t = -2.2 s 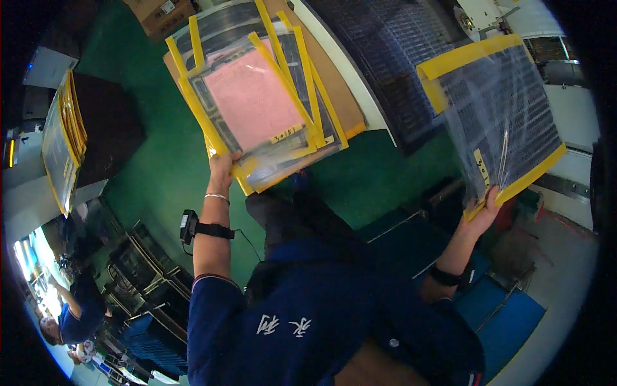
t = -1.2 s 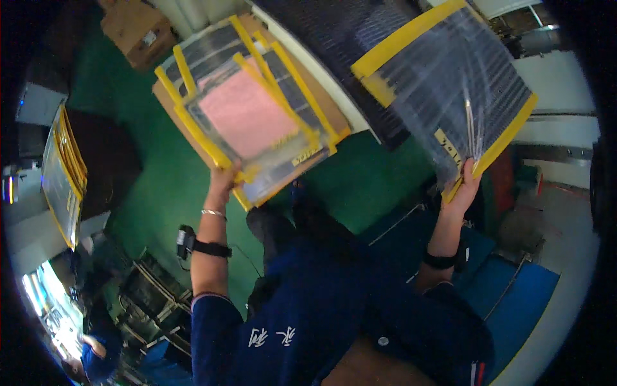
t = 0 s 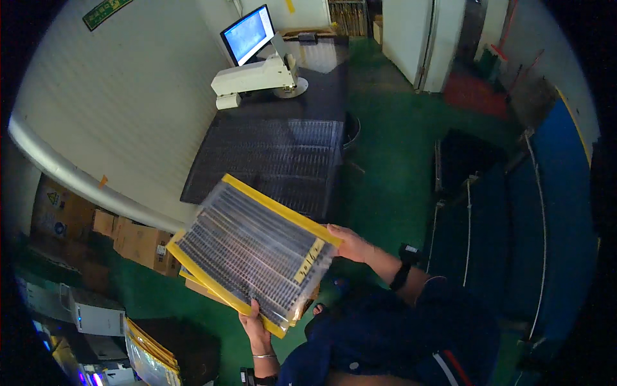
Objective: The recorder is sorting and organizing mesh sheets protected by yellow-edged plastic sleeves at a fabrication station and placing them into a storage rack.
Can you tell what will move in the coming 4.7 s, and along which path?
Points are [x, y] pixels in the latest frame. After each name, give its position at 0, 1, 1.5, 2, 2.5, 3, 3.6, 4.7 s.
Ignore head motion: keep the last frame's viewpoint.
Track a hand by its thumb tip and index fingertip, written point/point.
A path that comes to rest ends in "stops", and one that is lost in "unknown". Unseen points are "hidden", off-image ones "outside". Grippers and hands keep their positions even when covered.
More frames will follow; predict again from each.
yellow-edged sleeve with dark mesh sheet: [255, 251] outside outside hidden outside outside hidden hidden
left hand: [256, 301]/[250, 298] [280, 323]/[298, 312] outside unknown
right hand: [331, 228]/[317, 229] outside outside unknown

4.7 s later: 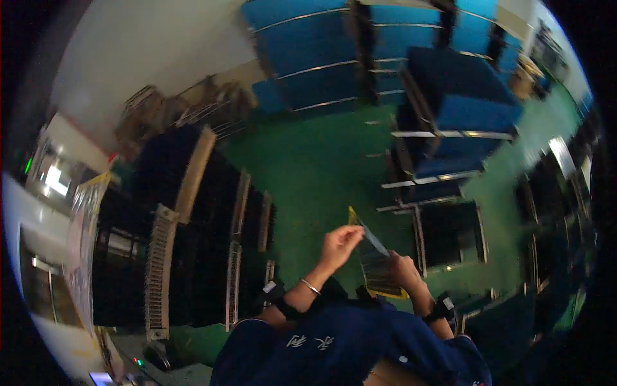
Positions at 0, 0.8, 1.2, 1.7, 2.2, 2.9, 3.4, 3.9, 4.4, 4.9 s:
yellow-edged sleeve with dark mesh sheet: [376, 256] [299, 115] [344, 87] [379, 76] [425, 85] [493, 77] [532, 70] [550, 90] [559, 96] [568, 95]
left hand: [360, 235]/[362, 229] [311, 102]/[314, 102] [336, 76]/[340, 79] [374, 68]/[376, 72] [454, 56]/[455, 59] [506, 66]/[507, 69] [533, 75]/[533, 76] [550, 86]/[551, 88] [559, 93]/[559, 94] [568, 91]/[568, 92]
right hand: [387, 266]/[388, 259] [301, 156]/[304, 156] [322, 115]/[325, 116] [363, 90]/[369, 91] [416, 86]/[422, 92] [490, 77]/[495, 80] [528, 75]/[531, 75] [539, 68]/[537, 70] [550, 80]/[550, 84] [560, 82]/[560, 84]

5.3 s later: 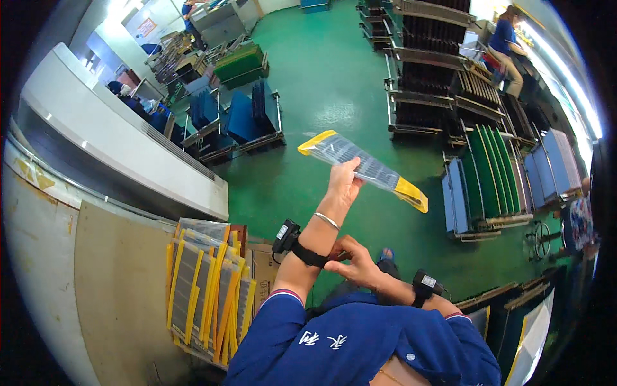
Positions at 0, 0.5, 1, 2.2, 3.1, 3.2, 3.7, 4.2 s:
yellow-edged sleeve with dark mesh sheet: [364, 169] [361, 118] [424, 163] [340, 218] [382, 37] [477, 190] hidden hidden
left hand: [356, 155]/[358, 153] [354, 111]/[352, 108] [425, 154]/[423, 149] [351, 219]/[354, 239] [556, 100]/[547, 79] unknown
right hand: [325, 267]/[332, 254] [337, 197]/[344, 186] [360, 186]/[366, 182] [347, 81]/[346, 94] [455, 35]/[455, 48] [490, 49]/[490, 64] unknown

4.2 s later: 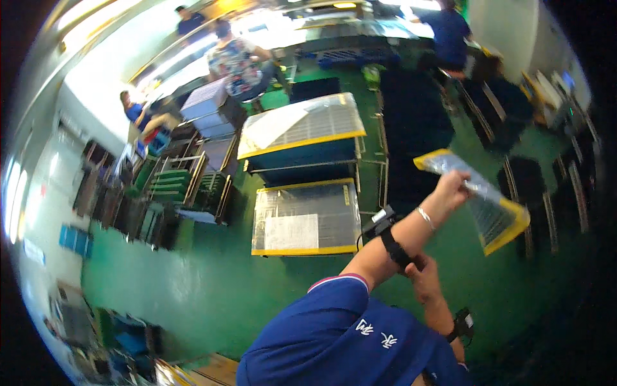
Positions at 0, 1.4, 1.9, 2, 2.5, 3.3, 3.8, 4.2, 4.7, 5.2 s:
yellow-edged sleeve with dark mesh sheet: [479, 196] [482, 216] [521, 254] [523, 260] [539, 297] [550, 290] [558, 275] [566, 260] [568, 261] [576, 257]
left hand: [468, 172]/[467, 169] [478, 196]/[480, 195] [523, 246]/[523, 244] [526, 255]/[527, 252] [540, 303]/[535, 306] [555, 250]/[551, 252] unknown
right hand: [406, 266]/[402, 251] [430, 277]/[426, 265] [501, 292]/[501, 283] [526, 284]/[524, 278] [521, 307]/[527, 311] [549, 292]/[549, 293] [559, 274]/[558, 275] [566, 260]/[565, 262] [569, 263]/[569, 262] [576, 255]/[576, 257]

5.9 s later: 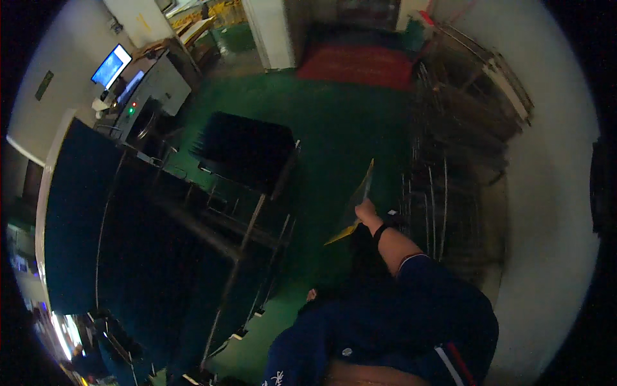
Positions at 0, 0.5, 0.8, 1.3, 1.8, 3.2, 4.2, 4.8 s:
yellow-edged sleeve with dark mesh sheet: [355, 207] [340, 130] [344, 95] [322, 57] [241, 26] [201, 9] outside [218, 2]
right hand: [358, 207]/[361, 201] [342, 128]/[347, 124] [350, 85]/[349, 82] [328, 50]/[325, 50] [260, 22]/[259, 23] [219, 6]/[221, 8] [222, 1]/[224, 1] [232, 0]/[233, 1]

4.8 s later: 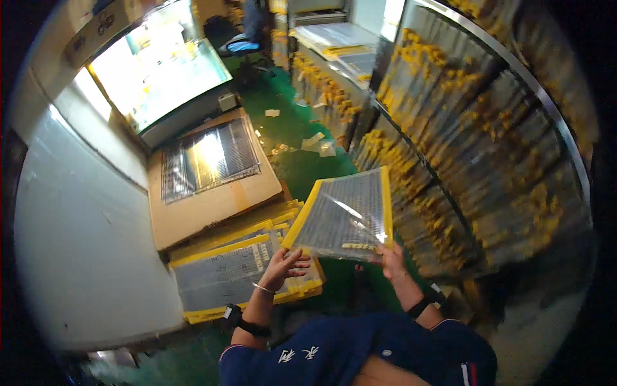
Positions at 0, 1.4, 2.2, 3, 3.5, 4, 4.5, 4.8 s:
yellow-edged sleeve with dark mesh sheet: [345, 214] [310, 45] [313, 21] [334, 50] [364, 62] [354, 45] [349, 46] [349, 46]
clear plastic cover sheet: [359, 64] [359, 64] [375, 58] [381, 45] [365, 41] [357, 45] [351, 42] [351, 42]
left hand: [299, 251]/[301, 250] [260, 74]/[272, 78] [287, 29]/[287, 27] [306, 44]/[309, 46] [343, 66]/[346, 67] [334, 57]/[334, 60] [305, 44]/[307, 46] [287, 53]/[288, 56]
right hand: [380, 245]/[380, 239] [332, 74]/[330, 74] [355, 72]/[368, 79] [376, 61]/[377, 60] [365, 60]/[365, 61] [357, 62]/[361, 67] [346, 75]/[347, 77] [311, 72]/[312, 73]

